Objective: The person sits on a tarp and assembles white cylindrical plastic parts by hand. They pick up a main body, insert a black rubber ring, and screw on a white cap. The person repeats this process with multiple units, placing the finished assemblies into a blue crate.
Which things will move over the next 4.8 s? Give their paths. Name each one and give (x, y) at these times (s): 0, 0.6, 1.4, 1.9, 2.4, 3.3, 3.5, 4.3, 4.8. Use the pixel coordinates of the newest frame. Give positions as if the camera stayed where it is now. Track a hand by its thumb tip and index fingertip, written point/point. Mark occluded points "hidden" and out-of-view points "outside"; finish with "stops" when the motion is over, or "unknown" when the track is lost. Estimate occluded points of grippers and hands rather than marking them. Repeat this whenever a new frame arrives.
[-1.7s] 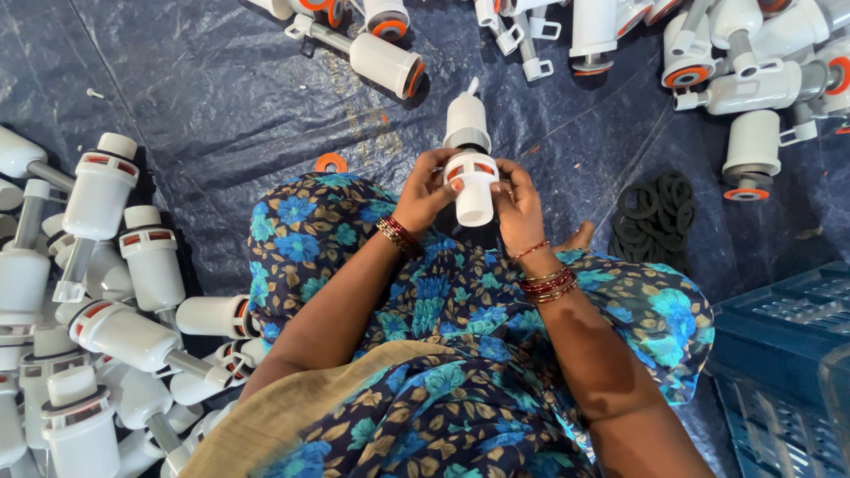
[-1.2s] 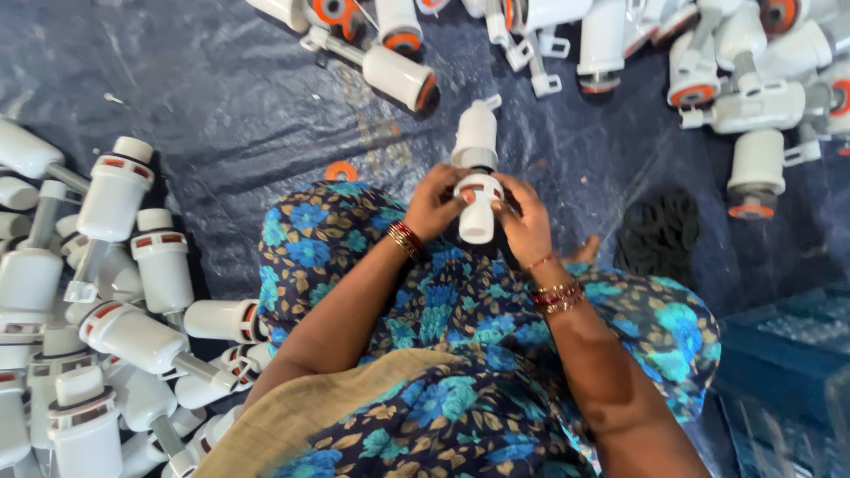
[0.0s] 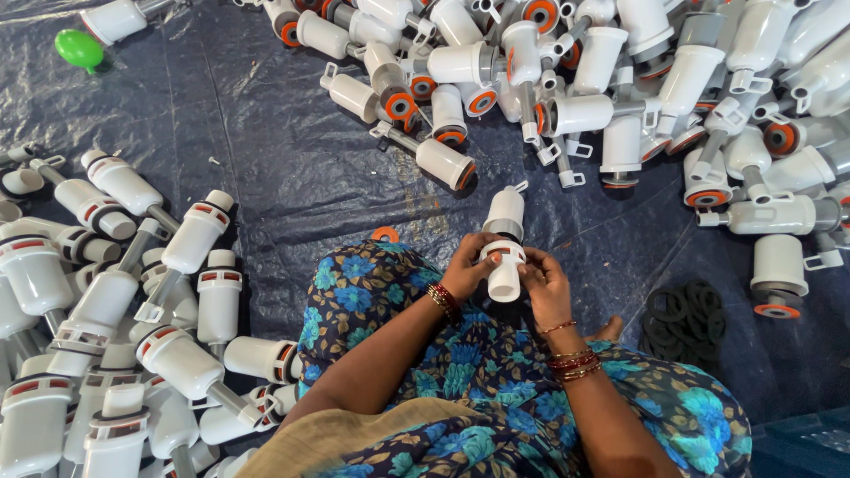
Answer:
white plastic valve assembly: (503, 242) (502, 243) (502, 244) (504, 245) (509, 244) (493, 252) (488, 255) stops
left hand: (502, 254)/(502, 236) (507, 261)/(508, 243) (501, 268)/(503, 247) (503, 267)/(503, 251) (503, 262)/(498, 244) (483, 284)/(490, 273) (479, 288)/(484, 280) (477, 285)/(479, 271) (472, 290)/(475, 276)
right hand: (520, 266)/(522, 251) (513, 268)/(518, 250) (508, 269)/(515, 252) (506, 271)/(513, 259) (520, 263)/(524, 253) (484, 289)/(497, 275) (480, 291)/(491, 279) (476, 287)/(487, 270) (469, 290)/(479, 277)

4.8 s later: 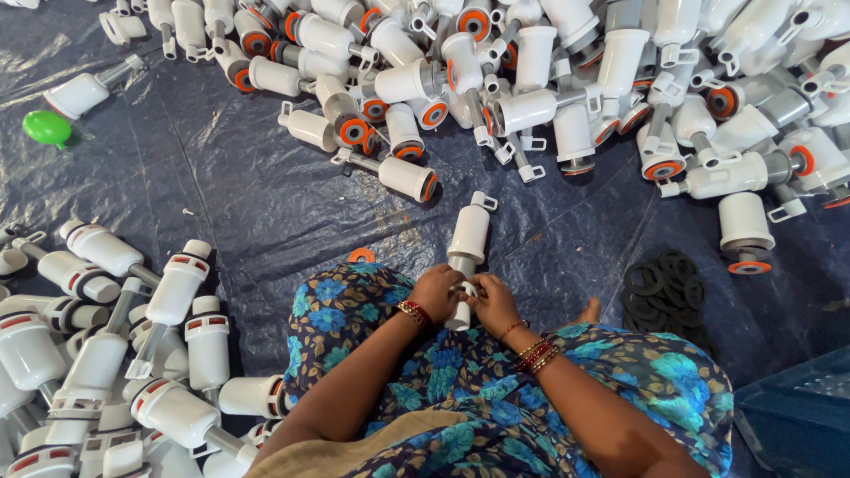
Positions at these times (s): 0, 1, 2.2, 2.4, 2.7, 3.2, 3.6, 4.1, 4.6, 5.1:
white plastic valve assembly: (466, 255) (471, 240) (435, 238) (431, 238) (429, 236) (432, 236) (431, 237) (431, 238) (454, 245) (473, 245)
left hand: (461, 294)/(462, 279) (464, 250)/(472, 243) (414, 255)/(423, 247) (411, 251)/(420, 246) (405, 244)/(417, 239) (411, 250)/(419, 238) (410, 248)/(418, 240) (407, 246)/(418, 240) (440, 259)/(445, 246) (474, 264)/(481, 252)
right hand: (458, 294)/(467, 279) (481, 259)/(484, 243) (435, 254)/(439, 241) (433, 254)/(437, 240) (427, 252)/(434, 233) (426, 256)/(431, 235) (427, 255)/(434, 238) (428, 256)/(438, 240) (464, 265)/(470, 251) (487, 268)/(490, 253)

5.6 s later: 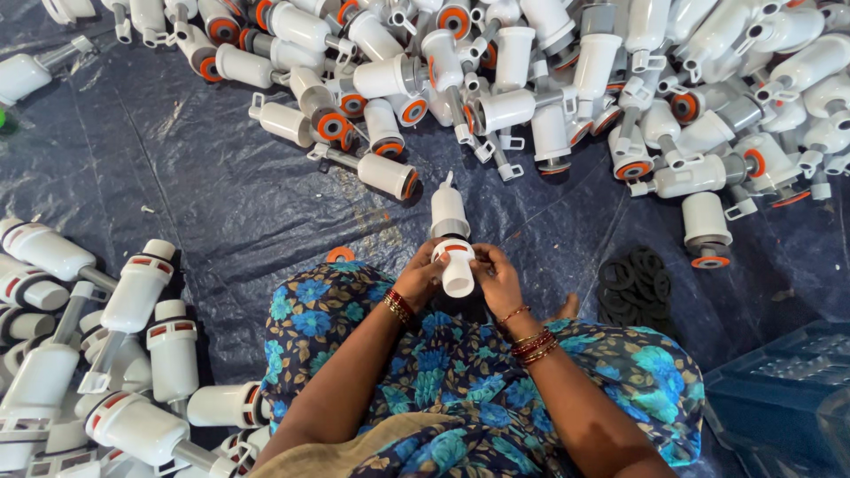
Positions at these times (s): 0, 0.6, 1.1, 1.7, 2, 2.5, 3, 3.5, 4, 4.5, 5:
white plastic valve assembly: (453, 238) (455, 241) (455, 240) (458, 239) (464, 237) (460, 244) (456, 243) (452, 245) (441, 258) (444, 245) (446, 250)
left hand: (450, 254)/(456, 237) (457, 257)/(464, 244) (455, 254)/(459, 237) (451, 249)/(452, 235) (454, 253)/(449, 236) (453, 266)/(451, 247) (457, 275)/(457, 254) (455, 281)/(456, 262) (445, 299)/(443, 284) (442, 278)/(436, 258) (445, 294)/(448, 275)
right hand: (470, 261)/(471, 247) (475, 260)/(473, 249) (474, 260)/(470, 245) (475, 260)/(475, 241) (480, 256)/(479, 241) (468, 268)/(471, 248) (457, 276)/(466, 258) (453, 282)/(462, 263) (442, 299)/(449, 287) (456, 283)/(461, 266) (445, 298)/(457, 279)

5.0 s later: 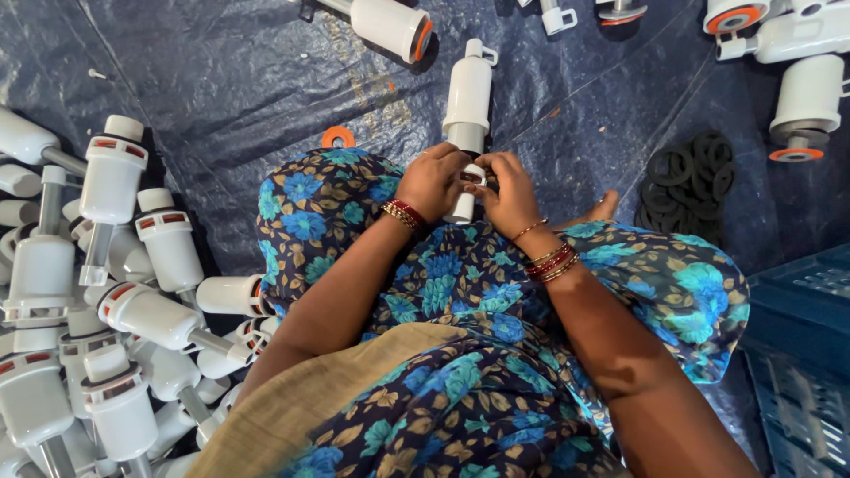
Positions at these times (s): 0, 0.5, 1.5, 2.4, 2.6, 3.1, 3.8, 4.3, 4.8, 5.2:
white plastic valve assembly: (466, 130) (466, 135) (469, 145) (478, 132) (483, 128) (476, 124) (476, 130) (466, 90) (470, 119) (468, 127)
left hand: (463, 182)/(467, 161) (466, 185)/(471, 164) (463, 193)/(465, 177) (475, 182)/(463, 116) (483, 196)/(466, 117) (484, 186)/(458, 115) (470, 168)/(457, 111) (316, 52)/(427, 24) (425, 77)/(444, 62) (456, 100)/(455, 67)
right hand: (463, 187)/(477, 165) (466, 187)/(480, 167) (465, 198)/(476, 178) (497, 157)/(500, 136) (496, 160)/(501, 139) (496, 158)/(497, 136) (489, 163)/(499, 130) (510, 146)/(544, 47) (466, 153)/(498, 88) (458, 162)/(490, 98)

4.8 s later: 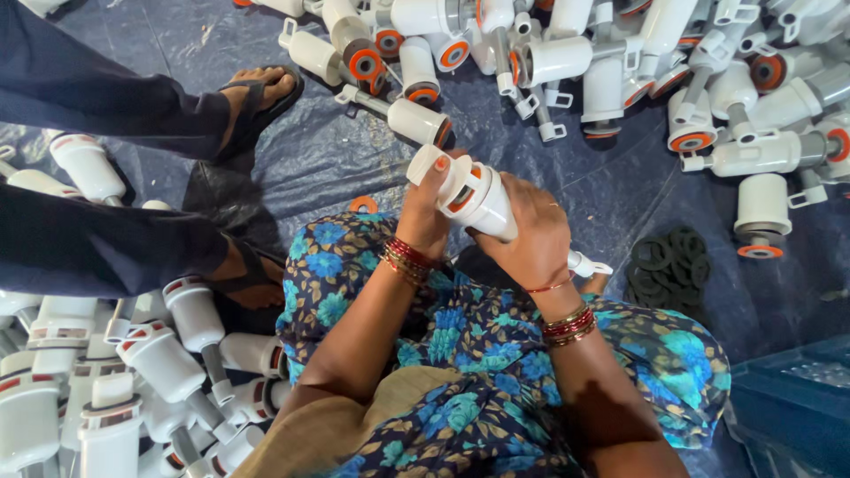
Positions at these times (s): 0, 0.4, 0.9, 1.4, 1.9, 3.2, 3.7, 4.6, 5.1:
white plastic valve assembly: (475, 199) (473, 204) (473, 208) (490, 205) (477, 241) (473, 218) (460, 249) (461, 214) (464, 225)
left hand: (440, 163)/(457, 154) (465, 181)/(466, 158) (475, 187)/(474, 171) (493, 197)/(484, 168) (495, 227)/(487, 194) (494, 210)/(472, 180) (481, 258)/(485, 229) (466, 186)/(447, 168) (469, 211)/(460, 186)
right hand: (471, 227)/(500, 176) (464, 233)/(493, 182) (467, 243)/(491, 188) (476, 257)/(496, 197) (466, 278)/(477, 210) (451, 235)/(492, 192) (449, 300)/(457, 221) (444, 241)/(491, 192) (441, 254)/(483, 203)

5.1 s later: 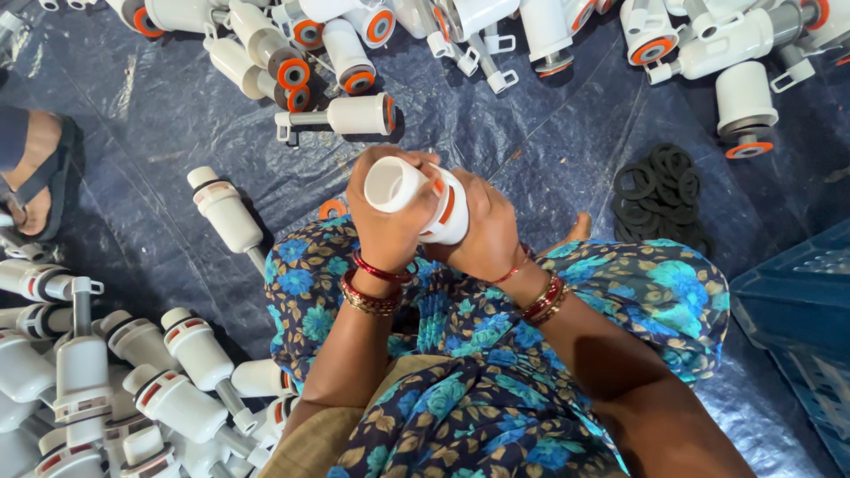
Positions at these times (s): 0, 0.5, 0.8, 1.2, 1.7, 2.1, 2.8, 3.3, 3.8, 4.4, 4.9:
white plastic valve assembly: (430, 202) (450, 199) (433, 182) (434, 191) (431, 214) (463, 180) (466, 173) (488, 172) (485, 161) (470, 160) (38, 293)
black rubber ring: hidden hidden hidden hidden hidden hidden (559, 119) (479, 174) (483, 163) (467, 161) hidden
left hand: (428, 188)/(412, 164) (453, 189)/(441, 152) (415, 151)/(396, 146) (421, 166)/(400, 152) (464, 214)/(437, 189) (485, 192)/(466, 162) (488, 192)/(468, 149) (479, 176)/(473, 141) (477, 172)/(476, 133) (484, 177)/(452, 129) (171, 186)/(74, 202)
right hand: (419, 235)/(445, 174) (454, 256)/(446, 172) (434, 212)/(458, 147) (428, 214)/(455, 163) (464, 251)/(448, 175) (631, 159)/(637, 146) (574, 122)/(581, 96) (504, 165)/(494, 149) (493, 175)/(489, 132) (489, 170)/(476, 134) (516, 139)/(531, 105)

